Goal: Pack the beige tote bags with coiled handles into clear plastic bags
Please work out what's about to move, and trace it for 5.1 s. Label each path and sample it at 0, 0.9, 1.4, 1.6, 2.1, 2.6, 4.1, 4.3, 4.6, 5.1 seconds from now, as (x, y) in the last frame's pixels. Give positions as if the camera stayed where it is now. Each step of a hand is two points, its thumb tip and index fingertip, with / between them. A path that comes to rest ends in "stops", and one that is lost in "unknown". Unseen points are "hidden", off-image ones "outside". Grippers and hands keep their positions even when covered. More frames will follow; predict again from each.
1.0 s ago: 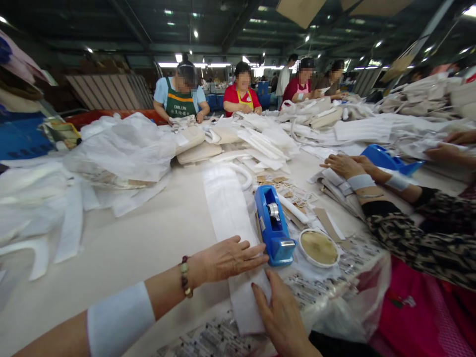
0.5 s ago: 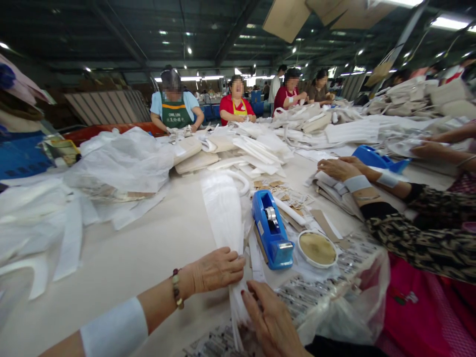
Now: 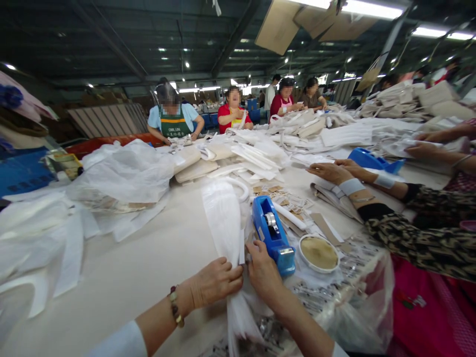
stack of cardboard strips: (255, 254) (255, 254) (252, 256) (251, 249) (249, 247) (249, 242) (251, 243) (253, 252) (268, 270) (325, 271)
right hand: (255, 260)/(244, 250) (255, 273)/(250, 277) (261, 278)/(255, 260) (255, 275)/(256, 254) (261, 267)/(253, 261) (256, 257)/(252, 255) (253, 258)/(249, 257) (263, 266)/(257, 264) (278, 280)/(270, 277) (326, 268)/(313, 266)

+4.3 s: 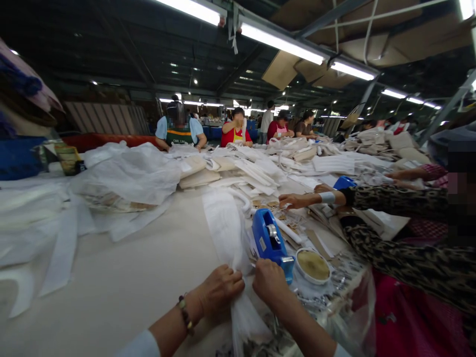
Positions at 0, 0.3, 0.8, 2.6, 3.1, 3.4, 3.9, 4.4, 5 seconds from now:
stack of cardboard strips: (255, 260) (268, 278) (321, 278) (299, 280) stops
brown cardboard strip: hidden hidden hidden hidden hidden hidden (288, 309) (295, 260) (293, 254)
right hand: (264, 273)/(257, 272) (278, 288)/(270, 285) (323, 275)/(311, 273) unknown

